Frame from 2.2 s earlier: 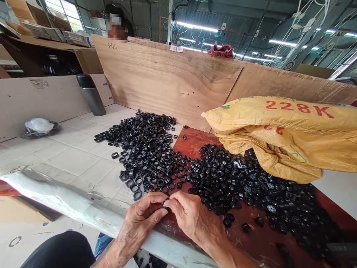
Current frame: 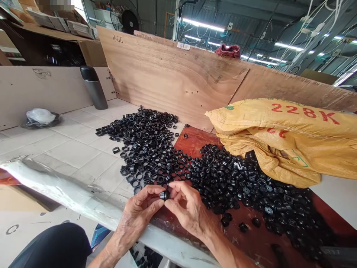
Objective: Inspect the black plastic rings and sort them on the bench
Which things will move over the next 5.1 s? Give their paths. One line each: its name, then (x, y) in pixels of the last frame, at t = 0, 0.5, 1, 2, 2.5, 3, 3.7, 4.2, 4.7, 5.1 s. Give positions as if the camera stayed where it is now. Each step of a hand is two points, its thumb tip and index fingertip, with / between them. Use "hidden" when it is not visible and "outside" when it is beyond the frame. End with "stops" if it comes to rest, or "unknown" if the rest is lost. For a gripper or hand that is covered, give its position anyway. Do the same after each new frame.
black plastic ring: (164, 195) (155, 216) (159, 212) stops
black plastic ring: hidden hidden (158, 200) (161, 189) (165, 192) (166, 194) (165, 192) (164, 193) stops
left hand: (164, 199)/(165, 191) (161, 217)/(165, 217) (159, 202)/(161, 200) (161, 190)/(162, 186) (165, 195)/(165, 187) (167, 198)/(166, 192) (165, 196)/(164, 189) (165, 196)/(164, 190) (166, 198)/(166, 193) (163, 198)/(164, 192)
right hand: (168, 201)/(170, 200) (174, 195)/(172, 195) (168, 202)/(163, 196) (171, 193)/(171, 182) (168, 195)/(168, 190) (168, 193)/(169, 197) (168, 198)/(167, 194) (168, 196)/(169, 202) (172, 191)/(169, 197) (168, 198)/(166, 196)

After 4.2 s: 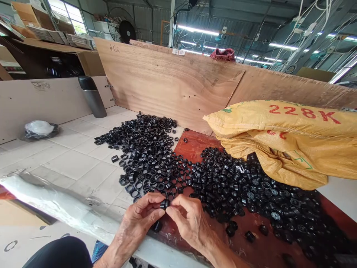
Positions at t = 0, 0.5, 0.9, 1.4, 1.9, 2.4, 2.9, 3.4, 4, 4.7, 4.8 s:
black plastic ring: (165, 204) (166, 206) (165, 206) (161, 214) (161, 223) (171, 233) stops
left hand: (165, 207)/(165, 201) (167, 210)/(167, 204) (164, 210)/(164, 203) (159, 219)/(161, 211) (159, 227)/(164, 217) (170, 205)/(173, 201) (170, 206)/(173, 208) (170, 202)/(170, 193) (169, 200)/(169, 192) (172, 203)/(173, 194) (172, 203)/(172, 195)
right hand: (169, 208)/(170, 213) (172, 201)/(170, 208) (169, 210)/(167, 207) (165, 216)/(163, 214) (168, 223)/(167, 222) (182, 197)/(176, 195) (182, 197)/(177, 187) (175, 200)/(174, 193) (174, 202)/(173, 193) (174, 199)/(173, 189) (174, 201)/(173, 194)

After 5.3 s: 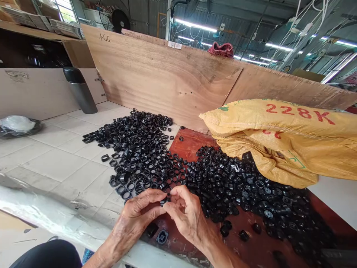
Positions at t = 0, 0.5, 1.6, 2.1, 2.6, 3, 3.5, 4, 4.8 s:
black plastic ring: (165, 200) (166, 201) (161, 197) (163, 203) (159, 240) stops
left hand: (166, 207)/(167, 197) (165, 206)/(168, 201) (160, 200)/(161, 196) (162, 206)/(163, 203) (145, 219)/(145, 228) (151, 195)/(145, 200) (162, 193)/(165, 189) (162, 191)/(165, 185) (164, 193)/(169, 187)
right hand: (167, 203)/(170, 205) (169, 201)/(165, 203) (163, 212)/(164, 210) (166, 210)/(164, 206) (182, 205)/(180, 209) (185, 200)/(183, 198) (181, 196)/(177, 193) (182, 195)/(177, 190) (172, 199)/(168, 191)

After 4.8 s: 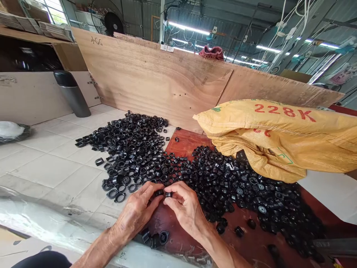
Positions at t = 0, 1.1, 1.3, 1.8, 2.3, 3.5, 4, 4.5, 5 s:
left hand: (160, 194)/(165, 188) (160, 198)/(162, 187) (162, 199)/(164, 190) (160, 201)/(165, 192) (160, 200)/(164, 191) (160, 202)/(165, 192) (161, 202)/(165, 193) (159, 200)/(164, 192) (159, 197)/(162, 192)
right hand: (168, 199)/(163, 192) (166, 199)/(166, 190) (166, 199)/(166, 186) (168, 196)/(165, 203) (165, 199)/(166, 194) (167, 200)/(165, 195) (168, 197)/(174, 211) (169, 198)/(167, 204) (164, 203)/(164, 199)

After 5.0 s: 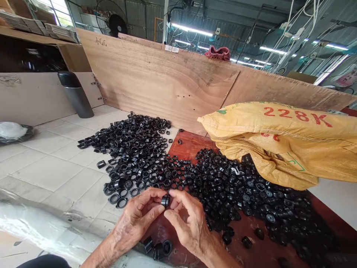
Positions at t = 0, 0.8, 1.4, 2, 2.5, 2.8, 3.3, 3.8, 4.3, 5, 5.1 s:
black plastic ring: (165, 201) (167, 203) (142, 249) (150, 233) stops
black plastic ring: hidden hidden hidden (153, 203) (151, 208) (151, 208) (152, 208) (154, 206) (159, 208) (161, 210) (161, 210)
black plastic cap: hidden hidden hidden (177, 191) (177, 200) (180, 198) (185, 213) (174, 211) (166, 207) (164, 209) (164, 208)
left hand: (163, 204)/(167, 198) (163, 208)/(168, 200) (155, 244)/(158, 250) (155, 204)/(158, 196) (150, 210)/(159, 201) (151, 209)/(159, 201) (153, 210)/(162, 201) (152, 210)/(159, 201) (158, 212)/(157, 203) (156, 216)/(163, 209) (156, 217)/(163, 210)
right hand: (168, 211)/(169, 206) (171, 205)/(171, 203) (180, 206)/(183, 209) (180, 198)/(176, 184) (179, 204)/(175, 197) (186, 206)/(186, 202) (186, 221)/(186, 220) (178, 211)/(176, 213) (166, 212)/(165, 205) (160, 214)/(163, 205) (159, 213)/(163, 211)

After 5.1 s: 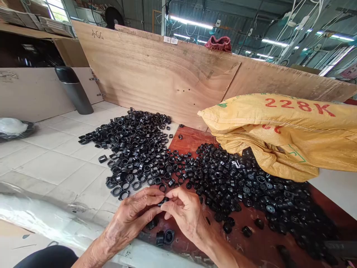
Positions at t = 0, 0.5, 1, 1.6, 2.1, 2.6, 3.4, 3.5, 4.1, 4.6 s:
black plastic ring: (168, 236) (168, 236) (168, 236) (168, 236) (168, 236) (168, 236) (166, 237) (158, 247) hidden hidden
black plastic ring: (160, 237) (160, 237) (160, 237) (160, 237) (160, 237) (160, 237) (157, 241) (149, 258) hidden hidden
black plastic ring: (152, 223) (152, 223) (152, 223) (152, 223) (152, 223) (152, 223) (154, 230) hidden hidden hidden
black plastic ring: (163, 201) (162, 203) (162, 201) (164, 201) (162, 199) (160, 197) (159, 230) hidden hidden hidden
left hand: (158, 207)/(165, 201) (159, 206)/(164, 200) (157, 206)/(162, 199) (159, 209)/(165, 202) (158, 205)/(163, 197) (155, 201)/(160, 194) (155, 224)/(167, 230) (150, 236)/(157, 252) (132, 205)/(124, 208) (142, 195)/(128, 167)
right hand: (161, 204)/(164, 202) (165, 205)/(164, 201) (167, 205)/(162, 200) (168, 202)/(167, 201) (166, 201)/(169, 209) (163, 208)/(169, 214) (163, 263)/(165, 236) (157, 267)/(160, 251) (208, 217)/(210, 204) (205, 220)/(222, 193)

